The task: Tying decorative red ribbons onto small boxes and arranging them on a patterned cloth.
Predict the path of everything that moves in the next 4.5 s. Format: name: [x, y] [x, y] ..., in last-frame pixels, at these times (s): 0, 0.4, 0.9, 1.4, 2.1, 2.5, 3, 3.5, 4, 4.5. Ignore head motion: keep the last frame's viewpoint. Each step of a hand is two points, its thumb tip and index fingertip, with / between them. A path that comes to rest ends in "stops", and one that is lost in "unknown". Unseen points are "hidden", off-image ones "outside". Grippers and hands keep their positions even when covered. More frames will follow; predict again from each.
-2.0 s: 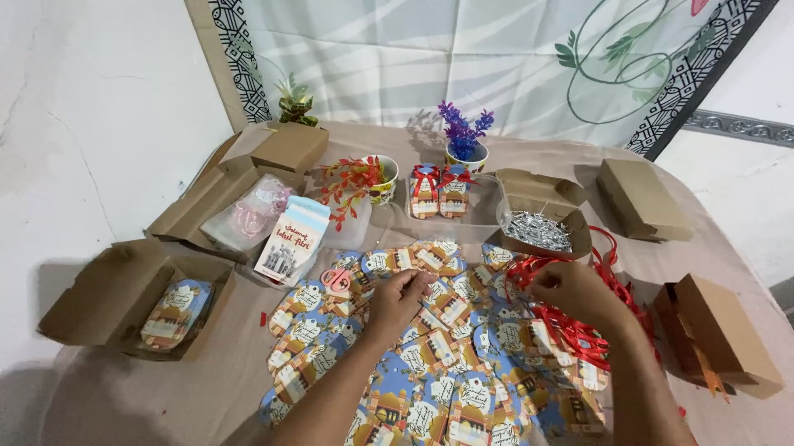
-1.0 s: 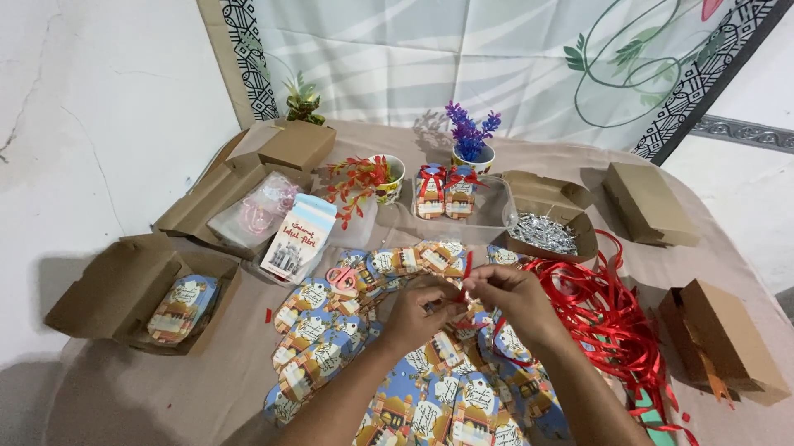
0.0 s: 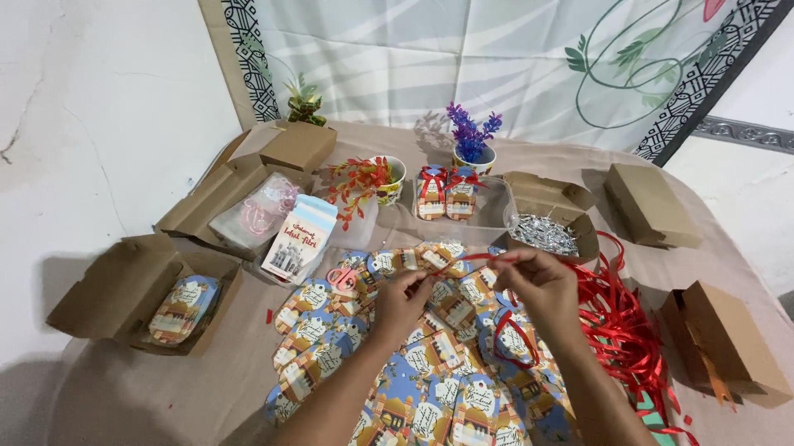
short red ribbon piece: [471, 258] [439, 251] [439, 252] [442, 273] [456, 282] [452, 284] [461, 268] [460, 263] [439, 253] [441, 246]
left hand: [431, 280]/[432, 279] [421, 268]/[427, 266] [423, 274]/[427, 266] [429, 275]/[436, 271] [437, 281]/[448, 281] [435, 281]/[447, 280] [426, 276]/[430, 273] [419, 274]/[422, 268] [407, 267]/[408, 262] [432, 275]/[434, 272]
right hand: [495, 272]/[499, 261] [455, 301]/[448, 289] [469, 304]/[449, 296] [514, 259]/[511, 255] [464, 284]/[457, 300] [461, 292]/[457, 297] [499, 264]/[497, 254] [515, 256]/[506, 246] [480, 278]/[481, 251] [461, 289]/[458, 277]

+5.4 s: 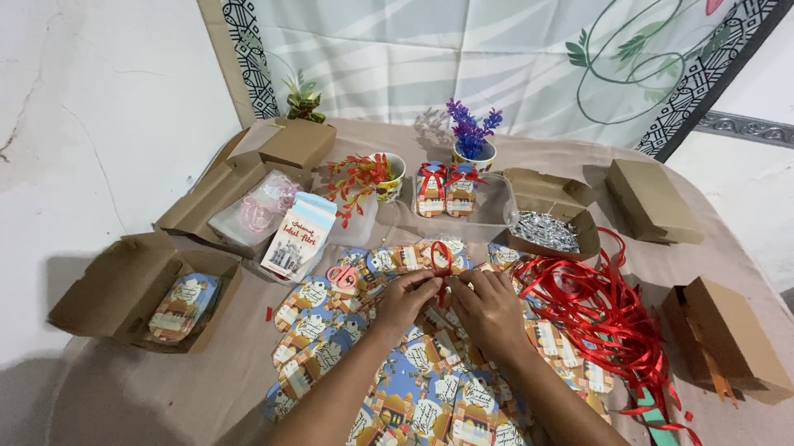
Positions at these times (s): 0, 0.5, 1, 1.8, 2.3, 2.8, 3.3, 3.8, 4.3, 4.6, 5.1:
short red ribbon piece: [442, 263] [439, 268] [438, 272] [440, 272] [454, 268] [454, 273] [458, 285] [453, 287] [445, 273] [451, 274] [454, 293]
left hand: [440, 279]/[439, 275] [439, 276]/[440, 271] [444, 288]/[437, 259] [445, 286]/[430, 252] [447, 285]/[448, 280] [444, 290]/[445, 292] [445, 299]/[442, 299] [434, 288]/[438, 292] [436, 285]/[433, 290] [443, 292]/[440, 293] [450, 303]/[447, 304]
right hand: [456, 288]/[450, 284] [454, 279]/[453, 270] [443, 293]/[444, 276] [448, 293]/[446, 286] [450, 286]/[449, 289] [472, 273]/[462, 278] [469, 275]/[471, 271] [469, 283]/[472, 277] [477, 275]/[475, 256] [469, 269]/[469, 253] [461, 290]/[459, 281]

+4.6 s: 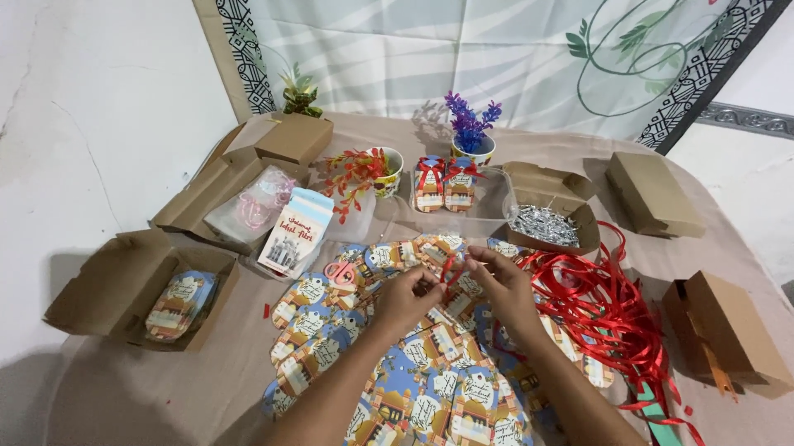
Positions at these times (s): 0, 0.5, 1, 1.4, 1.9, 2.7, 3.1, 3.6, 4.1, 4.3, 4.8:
short red ribbon piece: [449, 270] [452, 289] [456, 288] [453, 276] [448, 280] [445, 281] [443, 277] [441, 278] [439, 276] stops
left hand: [441, 288]/[438, 290] [448, 300]/[445, 300] [441, 295]/[436, 296] [433, 285]/[432, 287] [431, 285]/[431, 286] [436, 286]/[436, 291] [443, 287]/[448, 289] [440, 285]/[443, 290] [443, 281]/[442, 286] [441, 276]/[441, 280] [444, 268]/[440, 276]
right hand: [467, 265]/[467, 249] [459, 286]/[457, 277] [464, 280]/[464, 267] [468, 274]/[462, 262] [468, 278]/[459, 267] [455, 280]/[457, 276] [452, 283]/[452, 281] [451, 285]/[451, 282] [454, 286]/[450, 282] [459, 286]/[445, 279] [446, 285]/[452, 268]

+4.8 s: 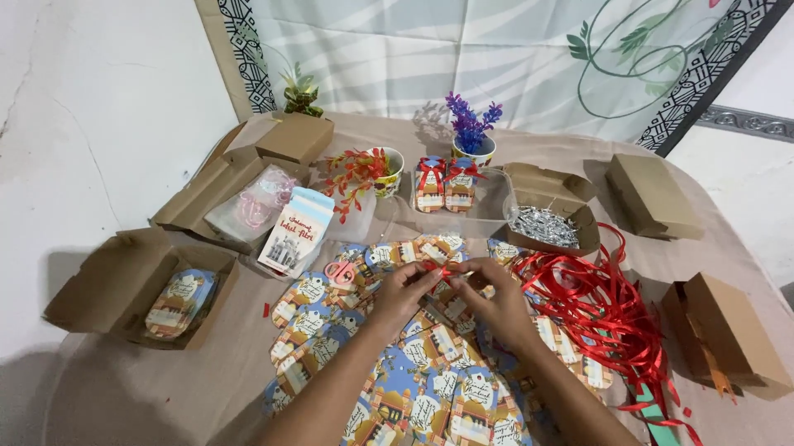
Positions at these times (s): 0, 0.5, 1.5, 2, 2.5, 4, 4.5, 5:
short red ribbon piece: [438, 271] [441, 273] [446, 274] [445, 274] [447, 276] [447, 279] stops
left hand: [446, 268]/[442, 276] [445, 273]/[442, 284] [448, 279]/[447, 287] [447, 277]/[447, 285] [447, 279]/[446, 288] [447, 283]/[447, 291] stops
right hand: [448, 285]/[454, 268] [449, 286]/[449, 285] [449, 277]/[450, 280] [446, 281]/[447, 280] [448, 282]/[448, 284] stops

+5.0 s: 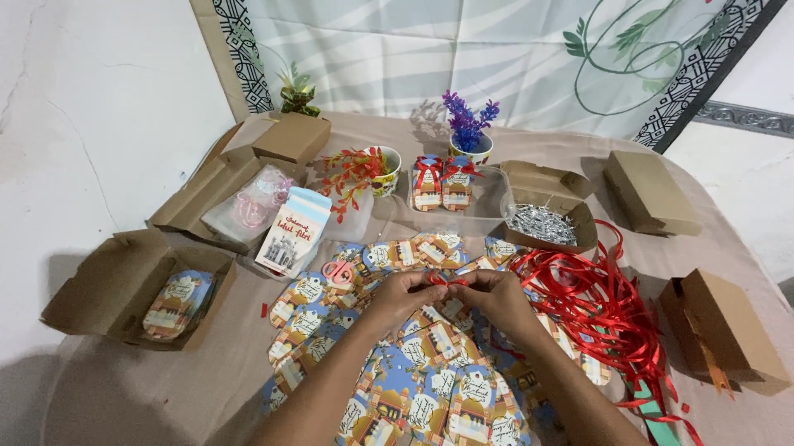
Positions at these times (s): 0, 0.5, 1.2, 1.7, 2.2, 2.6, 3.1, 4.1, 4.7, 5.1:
short red ribbon piece: [447, 281] [441, 281] [446, 282] [443, 284] [446, 286] [445, 284] [444, 276] [441, 262] stops
silver twist tie: hidden hidden hidden hidden hidden hidden [547, 177] [438, 273] stops
left hand: [447, 284]/[448, 286] [442, 286]/[444, 285] [437, 286]/[439, 294] [440, 287]/[440, 297] [440, 288]/[439, 298] [441, 286]/[441, 295] [437, 281]/[440, 280] [432, 264]/[434, 263] [434, 266]/[432, 262] [433, 271]/[431, 269]
right hand: [450, 287]/[449, 285] [450, 286]/[448, 277] [452, 278]/[453, 278] [528, 237]/[521, 237] [558, 216]/[563, 221] [541, 217]/[553, 222] [543, 195]/[543, 192] [436, 279]/[435, 274] stops

